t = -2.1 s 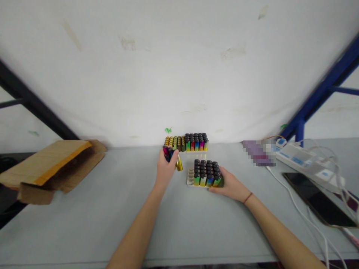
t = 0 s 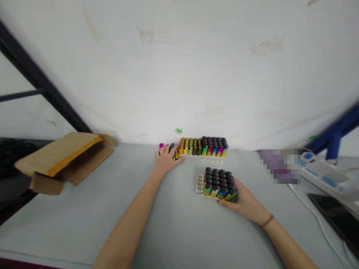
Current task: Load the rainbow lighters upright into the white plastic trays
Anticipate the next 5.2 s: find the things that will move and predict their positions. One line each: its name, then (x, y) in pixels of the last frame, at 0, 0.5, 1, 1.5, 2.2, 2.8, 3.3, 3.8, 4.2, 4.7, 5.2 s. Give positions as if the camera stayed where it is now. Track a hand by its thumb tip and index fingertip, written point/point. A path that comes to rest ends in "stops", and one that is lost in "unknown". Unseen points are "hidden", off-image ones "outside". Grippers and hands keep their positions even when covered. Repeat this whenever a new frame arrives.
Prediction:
bunch of green and blue rainbow lighters: (208, 182) (208, 182) (208, 182) (208, 182) (206, 180) (202, 180) (203, 182) (167, 164) (172, 165) (170, 165) (166, 166)
left hand: (183, 157)/(177, 146) (176, 157)/(172, 148) (170, 156)/(168, 149) (189, 172)/(186, 151) (207, 191)/(211, 170) (209, 182)/(207, 172) (208, 182)/(206, 176) (171, 157)/(169, 155) (174, 162)/(167, 156) (171, 169)/(164, 158) (160, 179)/(159, 163)

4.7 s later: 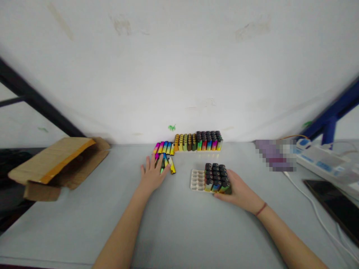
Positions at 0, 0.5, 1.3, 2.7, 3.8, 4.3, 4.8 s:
left hand: (167, 167)/(160, 156) (157, 178)/(155, 162) (167, 165)/(165, 154) (157, 152)/(157, 148) (168, 168)/(167, 157) (179, 171)/(176, 152) (214, 192)/(211, 166)

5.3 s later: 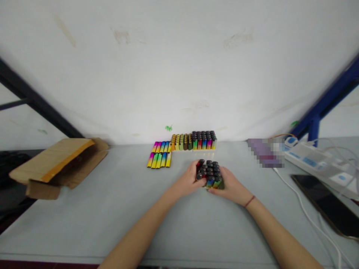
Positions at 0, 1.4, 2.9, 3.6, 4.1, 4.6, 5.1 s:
bunch of red and green rainbow lighters: (201, 171) (201, 174) (196, 172) (166, 187) (165, 186) (161, 187) (162, 182)
left hand: (205, 180)/(203, 162) (207, 181)/(200, 168) (202, 179)/(197, 167) (169, 180)/(164, 175) (158, 180)/(153, 184) (154, 191)/(155, 179) (154, 191)/(156, 184)
right hand: (210, 189)/(210, 169) (209, 194)/(208, 170) (210, 193)/(208, 170) (205, 188)/(212, 161) (162, 207)/(158, 186) (161, 205)/(157, 186) (165, 195)/(161, 181)

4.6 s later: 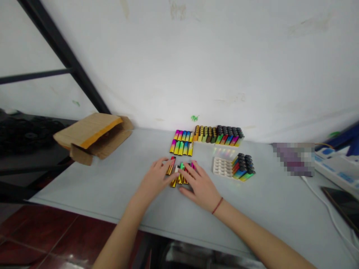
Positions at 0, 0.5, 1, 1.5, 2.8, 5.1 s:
white plastic lighter tray: (229, 169) (229, 169) (229, 169) (229, 169) (231, 171) (218, 165)
bunch of red and green rainbow lighters: (181, 172) (181, 168) (179, 163) stops
bunch of blue and silver rainbow lighters: (241, 167) (241, 167) (241, 167) (241, 167) (241, 163) (190, 130)
left hand: (176, 174)/(176, 164) (175, 175)/(177, 168) (174, 172)/(176, 163) (212, 178)/(211, 153) (239, 179)/(235, 156) (182, 130)/(183, 130)
right hand: (181, 188)/(179, 171) (186, 180)/(183, 166) (182, 175)/(182, 162) (244, 180)/(252, 147) (241, 166)/(245, 157) (186, 127)/(191, 122)

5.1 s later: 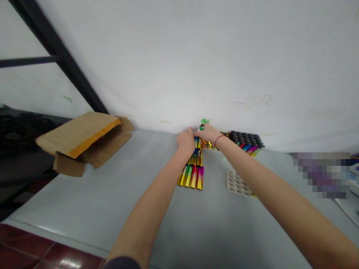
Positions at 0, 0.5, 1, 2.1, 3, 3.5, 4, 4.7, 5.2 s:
white plastic lighter tray: (242, 184) (242, 184) (242, 184) (242, 184) (243, 182) (239, 184) (243, 183) (250, 183) (250, 183)
bunch of blue and silver rainbow lighters: (200, 134) (196, 138) (189, 140) (192, 140) stops
bunch of red and blue rainbow lighters: (265, 179) (265, 179) (265, 179) (265, 179) (265, 179) (254, 174) (264, 171) (225, 170) (190, 154)
left hand: (190, 134)/(190, 133) (194, 137)/(188, 134) (193, 143)/(192, 135) (192, 147)/(194, 139) (188, 140)/(184, 128) (246, 194)/(244, 169) (252, 192)/(245, 169) (215, 157)/(217, 153) (181, 147)/(182, 150)
right hand: (194, 131)/(200, 125) (194, 136)/(196, 125) (190, 135)/(191, 133) (197, 143)/(195, 142) (248, 191)/(260, 163) (246, 173)/(248, 163) (258, 165)/(254, 160) (218, 160)/(218, 158) (182, 148)/(186, 145)

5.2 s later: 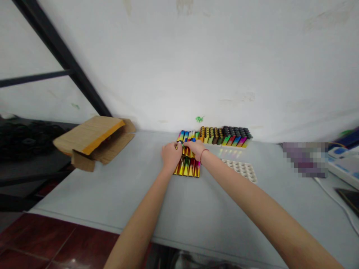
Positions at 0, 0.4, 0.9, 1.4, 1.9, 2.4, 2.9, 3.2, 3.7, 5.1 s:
white plastic lighter tray: (240, 171) (240, 171) (240, 171) (240, 171) (240, 171) (235, 168) (266, 153) (262, 146) (274, 148) (231, 141)
full tray of black-topped rainbow lighters: (236, 137) (236, 137) (236, 137) (236, 137) (236, 137) (236, 137) (236, 137) (236, 137) (234, 136) (237, 157)
left hand: (179, 144)/(180, 147) (178, 144)/(181, 139) (181, 144)/(183, 138) (180, 147)/(182, 140) (179, 146)/(183, 143) (185, 146)/(189, 142) (224, 155)/(227, 149) (229, 137)/(227, 127) (228, 140)/(227, 130) (226, 171)/(222, 160)
right hand: (180, 144)/(184, 141) (184, 139)/(185, 140) (183, 138)/(185, 137) (193, 145)/(191, 143) (198, 151)/(195, 148) (230, 174)/(230, 158) (270, 160)/(265, 155) (254, 151)/(253, 145) (240, 141)/(243, 142) (244, 150)/(237, 147)

